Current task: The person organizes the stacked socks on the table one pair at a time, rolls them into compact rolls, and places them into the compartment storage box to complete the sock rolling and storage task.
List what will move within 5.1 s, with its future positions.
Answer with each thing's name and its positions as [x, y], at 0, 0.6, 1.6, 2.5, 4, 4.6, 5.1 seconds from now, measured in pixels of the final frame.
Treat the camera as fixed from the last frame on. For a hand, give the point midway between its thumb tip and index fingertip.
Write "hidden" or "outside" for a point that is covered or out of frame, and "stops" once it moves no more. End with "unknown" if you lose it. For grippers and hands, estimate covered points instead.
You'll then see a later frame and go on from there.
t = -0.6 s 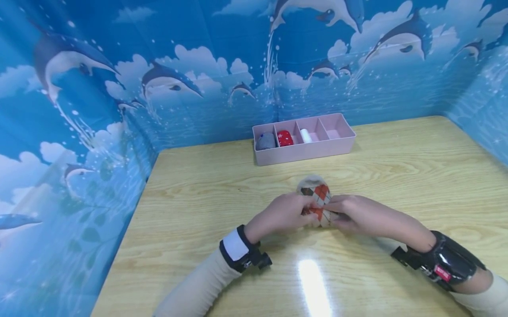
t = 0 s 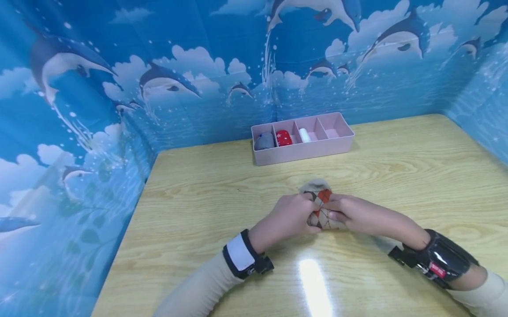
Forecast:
left hand: [317, 222] [313, 225] [316, 219] [313, 215] [313, 213] stops

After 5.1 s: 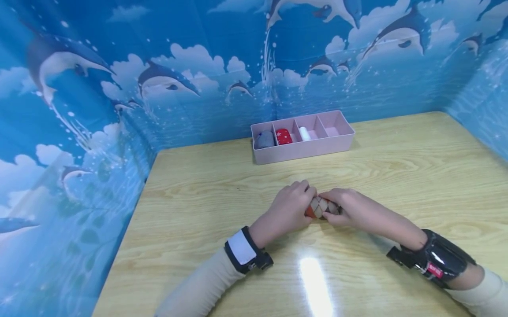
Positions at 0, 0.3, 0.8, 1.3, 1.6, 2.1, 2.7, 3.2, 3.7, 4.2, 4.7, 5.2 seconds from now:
beige argyle socks with orange and brown diamonds: [321, 208] [319, 207] [319, 212] [323, 210] [326, 192] [332, 107] [329, 128] stops
left hand: [312, 208] [309, 208] [313, 220] [314, 214] [319, 192] [263, 125] [252, 135] stops
right hand: [321, 208] [317, 206] [316, 215] [316, 216] [320, 195] [338, 119] [334, 124] [332, 126] [341, 131] [338, 135] stops

